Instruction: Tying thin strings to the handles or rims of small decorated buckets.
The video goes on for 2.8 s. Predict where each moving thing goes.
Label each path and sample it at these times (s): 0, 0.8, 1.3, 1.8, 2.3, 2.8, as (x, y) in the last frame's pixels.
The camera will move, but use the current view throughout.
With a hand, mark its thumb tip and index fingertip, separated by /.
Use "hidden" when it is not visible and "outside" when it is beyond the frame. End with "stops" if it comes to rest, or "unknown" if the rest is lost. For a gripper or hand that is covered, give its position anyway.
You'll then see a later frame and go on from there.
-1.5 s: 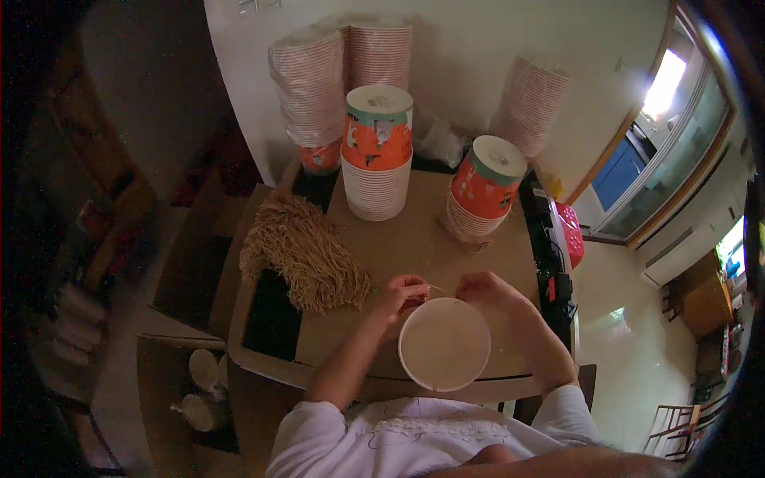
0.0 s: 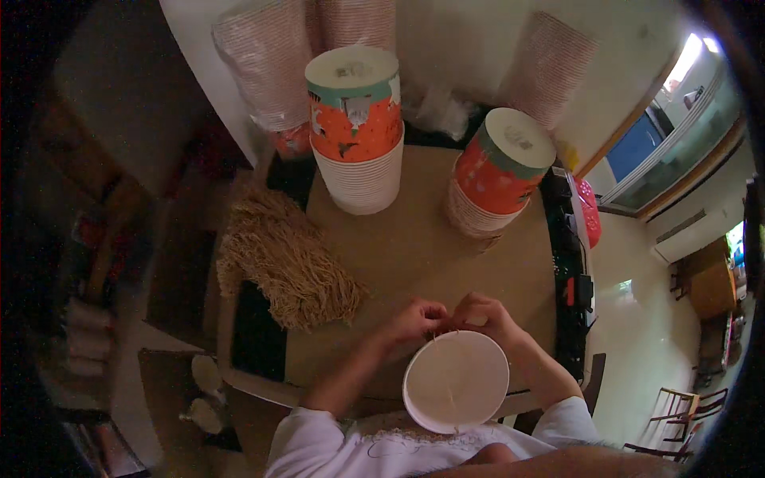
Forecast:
paper bucket with white interior: (455, 381) (457, 386) (449, 384) (447, 388) (429, 369) (437, 369)
thin tan string: (439, 333) (445, 339) (447, 331) (445, 336) (432, 316) (423, 313)
left hand: (450, 323)/(450, 327) (450, 321)/(448, 325) (449, 316)/(447, 319) (452, 320)/(449, 322) (408, 305)/(404, 305) (428, 299)/(427, 299)
right hand: (459, 329)/(458, 322) (465, 341)/(461, 337) (464, 323)/(461, 328) (466, 340)/(463, 337) (486, 343)/(485, 340) (460, 317)/(457, 305)

